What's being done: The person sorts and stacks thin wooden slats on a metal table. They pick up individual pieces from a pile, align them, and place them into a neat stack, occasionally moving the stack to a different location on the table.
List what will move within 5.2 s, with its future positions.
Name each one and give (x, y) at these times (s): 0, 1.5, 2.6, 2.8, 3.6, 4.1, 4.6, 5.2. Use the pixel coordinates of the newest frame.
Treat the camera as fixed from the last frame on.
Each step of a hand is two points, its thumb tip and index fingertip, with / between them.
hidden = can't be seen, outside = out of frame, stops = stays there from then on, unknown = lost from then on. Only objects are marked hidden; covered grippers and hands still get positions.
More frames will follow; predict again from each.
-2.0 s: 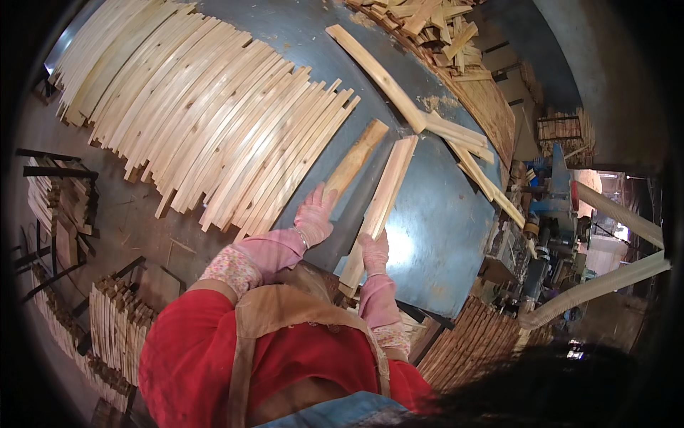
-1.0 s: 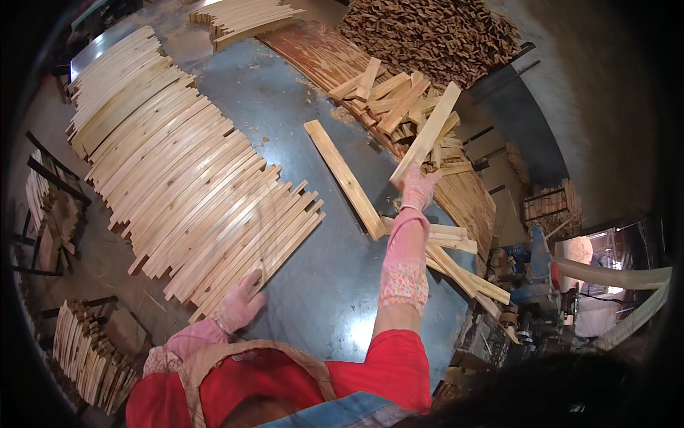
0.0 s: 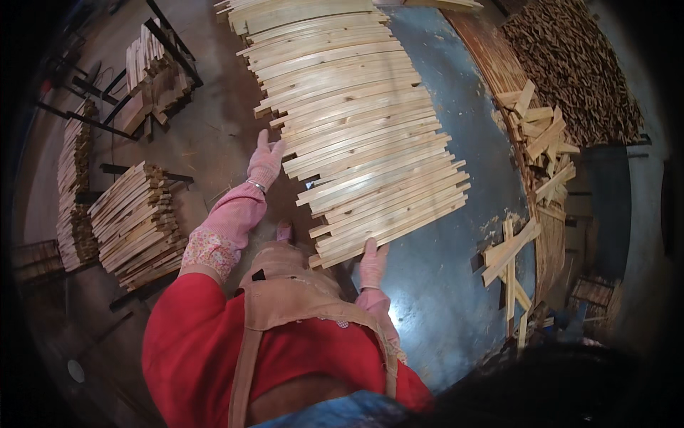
bundle of wooden slats: (376, 193) (411, 206) (398, 211) (405, 213) (458, 214) (376, 201) (379, 185) (389, 157)
long row of wooden slats: (326, 70) (326, 70) (326, 70) (326, 70) (326, 70) (326, 70) (326, 70) (330, 30)
reddish knotted wooden slat: hidden (411, 179) (323, 80) stops
left hand: (281, 143)/(264, 134) (389, 213)/(391, 181) (381, 171)/(376, 155) (379, 173)/(380, 157) (416, 163)/(435, 119) (284, 171)/(298, 165) (295, 161)/(293, 156) (302, 145)/(302, 128)
right hand: (370, 239)/(385, 235) (464, 131)/(463, 122) (442, 221)/(449, 219) (445, 226)/(452, 220) (461, 247)/(491, 244) (364, 263)/(392, 256) (374, 241)/(389, 232) (404, 204)/(424, 206)

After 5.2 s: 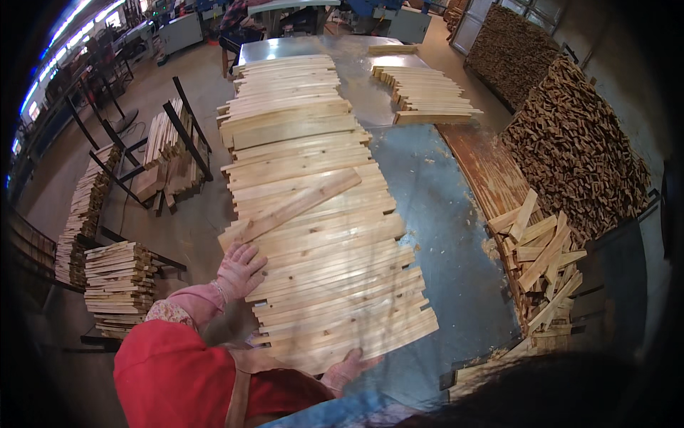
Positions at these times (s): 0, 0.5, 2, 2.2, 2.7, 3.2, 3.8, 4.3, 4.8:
bundle of wooden slats: (340, 305) (335, 250) (328, 189) stops
long row of wooden slats: (299, 160) (303, 127) (302, 99) stops
reddish knotted wooden slat: (291, 210) (291, 210) (335, 161) (346, 223) (345, 252) (334, 242) (315, 195) (308, 168) (308, 168)
left hand: (261, 277)/(262, 261) (268, 210)/(270, 196) (299, 152)/(311, 177) (317, 187)/(320, 220) (353, 219)/(366, 226) (348, 204)/(355, 211) (292, 186)/(315, 171) (288, 208)/(294, 182) (376, 346)/(393, 327)
right hand: (356, 350)/(383, 352) (357, 284)/(378, 293) (345, 217)/(378, 197) (371, 241)/(385, 215) (323, 265)/(333, 268) (301, 289)/(308, 289) (351, 241)/(374, 232) (384, 341)/(406, 345) (457, 369)/(481, 380)

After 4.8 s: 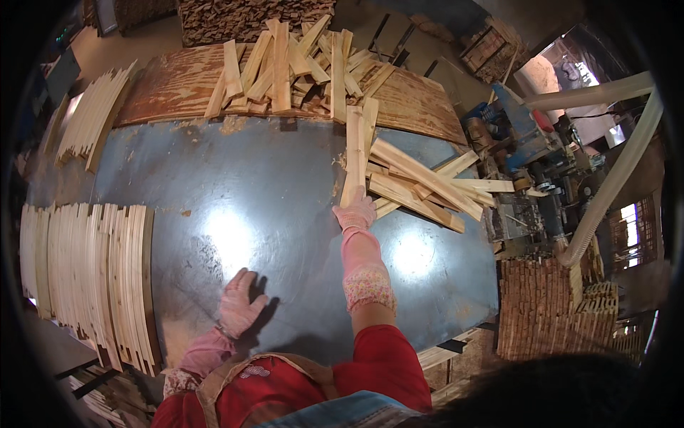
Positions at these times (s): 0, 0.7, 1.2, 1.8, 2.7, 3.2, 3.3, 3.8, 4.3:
yellowish wooden slat: (368, 134) (253, 260) (152, 290) (355, 284) (422, 360) hidden hidden hidden hidden
pinkish wooden slat: (354, 158) (281, 266) (154, 298) hidden hidden hidden hidden hidden hidden
pale wooden slat: hidden (425, 190) (425, 190) (425, 190) (425, 190) (425, 190) (425, 190) (390, 202) (386, 199)
pale wooden slat: hidden hidden hidden hidden hidden hidden hidden (433, 175) (415, 179)
left hand: (263, 298)/(250, 274) (257, 299)/(261, 291) (165, 346)/(176, 330) (299, 337)/(295, 317) (301, 314)/(292, 290) (327, 322)/(315, 299) (329, 320)/(315, 299) (362, 260)/(356, 257) (366, 268)/(363, 268)
right hand: (338, 209)/(365, 187) (295, 315)/(294, 298) (179, 338)/(179, 327) (339, 310)/(341, 301) (420, 361)/(415, 364) (448, 266)/(458, 252) (420, 239)/(430, 217) (408, 213)/(410, 195) (418, 164)/(428, 156)

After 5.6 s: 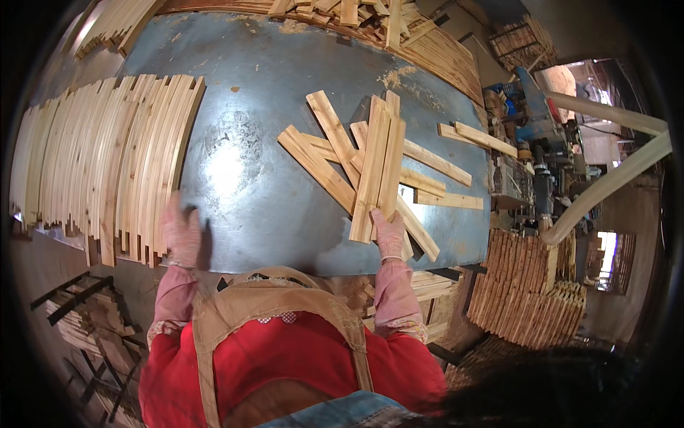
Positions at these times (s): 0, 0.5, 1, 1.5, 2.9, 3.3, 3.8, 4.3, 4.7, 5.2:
pale wooden slat: (370, 168) (212, 162) (182, 172) hidden hidden hidden hidden hidden hidden hidden
pale wooden slat: (392, 168) (368, 160) (295, 156) (185, 158) hidden hidden hidden hidden hidden hidden
pale wooden slat: hidden (380, 165) (344, 158) (348, 155) (184, 169) hidden hidden hidden hidden hidden
pale wooden slat: (389, 144) (390, 156) (393, 160) (393, 160) (197, 180) (190, 197) hidden hidden hidden hidden
pale wooden slat: (401, 209) (401, 209) (401, 209) (401, 209) (389, 196) (380, 180) (193, 194) (192, 201) hidden hidden
knotted wooden slat: (340, 144) (340, 144) (340, 144) (340, 144) (340, 144) (340, 144) (335, 154) (296, 168) (197, 182) hidden
tan wooden slat: (321, 171) (321, 171) (321, 171) (321, 171) (321, 171) (321, 171) (321, 171) (321, 171) (322, 170) (266, 186)
left hand: (195, 212)/(179, 192) (209, 200)/(197, 191) (288, 196)/(284, 188) (188, 207)/(173, 185) (199, 230)/(189, 214) (264, 207)/(250, 194) (200, 222)/(190, 212) (300, 192)/(289, 192) (204, 226)/(190, 207) (257, 218)/(249, 211)
right hand: (371, 209)/(383, 206) (343, 220)/(370, 199) (310, 237)/(315, 215) (318, 179)/(311, 180) (409, 212)/(414, 194) (385, 201)/(379, 196) (368, 225)/(383, 202) (311, 225)/(311, 212) (342, 207)/(355, 182) (365, 209)/(381, 189)

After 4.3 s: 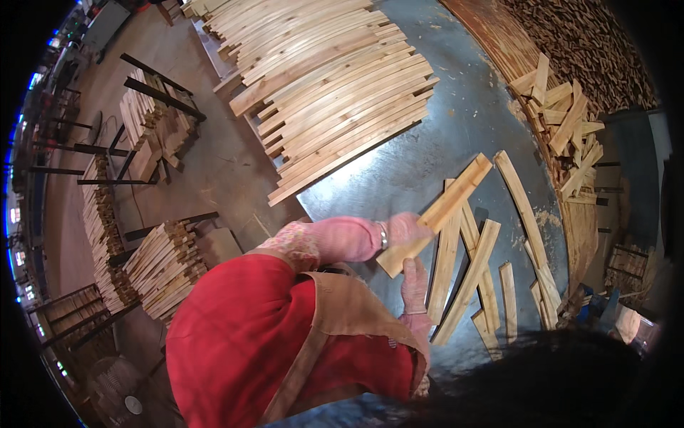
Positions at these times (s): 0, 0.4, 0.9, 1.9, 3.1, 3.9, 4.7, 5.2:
knotted wooden slat: (438, 212) (367, 143) hidden hidden hidden hidden hidden hidden
tan wooden slat: (444, 257) (447, 231) (409, 202) (377, 142) hidden hidden hidden hidden
pale wooden slat: (468, 280) (468, 280) (473, 277) (401, 163) (380, 153) (380, 153) hidden hidden
wooden slat with dark streak: (478, 257) (478, 257) (478, 257) (463, 235) (550, 286) (440, 277) (416, 331) (372, 380)
left hand: (428, 232)/(416, 222) (337, 175)/(345, 153) (379, 214)/(377, 203) (330, 202)/(331, 184) (337, 187)/(339, 157) (383, 200)/(387, 182) (467, 270)/(456, 275) (415, 284)/(408, 278)
right hand: (409, 260)/(413, 251) (431, 269)/(456, 262) (443, 287)/(466, 285) (464, 274)/(479, 262) (459, 298)/(476, 289) (392, 335)/(395, 334) (371, 349)/(378, 349) (363, 371)/(354, 368)

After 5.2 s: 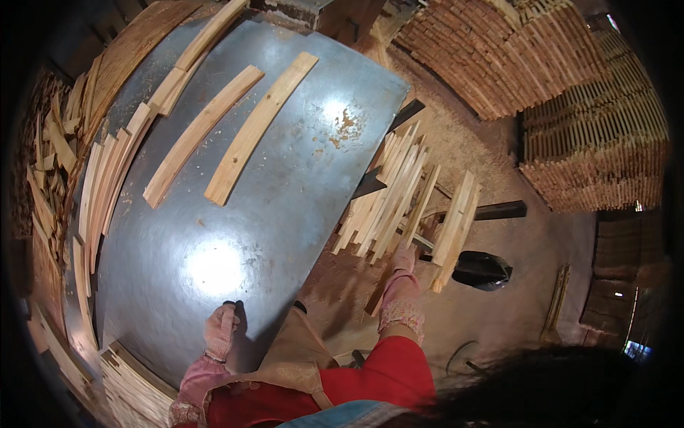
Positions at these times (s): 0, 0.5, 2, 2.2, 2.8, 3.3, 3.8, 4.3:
wooden slat with dark streak: (417, 214) (402, 221) hidden hidden hidden hidden hidden hidden
short yellowish wooden slat: (256, 123) (256, 123) (147, 296) (141, 358) (142, 362) (142, 362) hidden hidden
long wooden slat: (82, 291) (82, 291) (82, 291) (82, 291) (86, 284) (131, 260) (142, 341) (131, 384)
pale wooden slat: hidden hidden (79, 235) (79, 235) (79, 235) (79, 235) (168, 254) (186, 348)
left hand: (230, 309)/(234, 308) (237, 314)/(242, 313) (190, 383)/(174, 391) (194, 383)/(175, 391) (207, 389)/(185, 393) (188, 381)/(171, 382) (183, 356)/(173, 335) (169, 399)/(162, 380)
right hand: (404, 238)/(407, 242) (416, 204)/(424, 200) (147, 301)/(157, 291) (159, 367)/(163, 356) (95, 242)/(85, 226) (168, 279)/(173, 280) (232, 277)/(211, 248) (190, 354)/(181, 339)

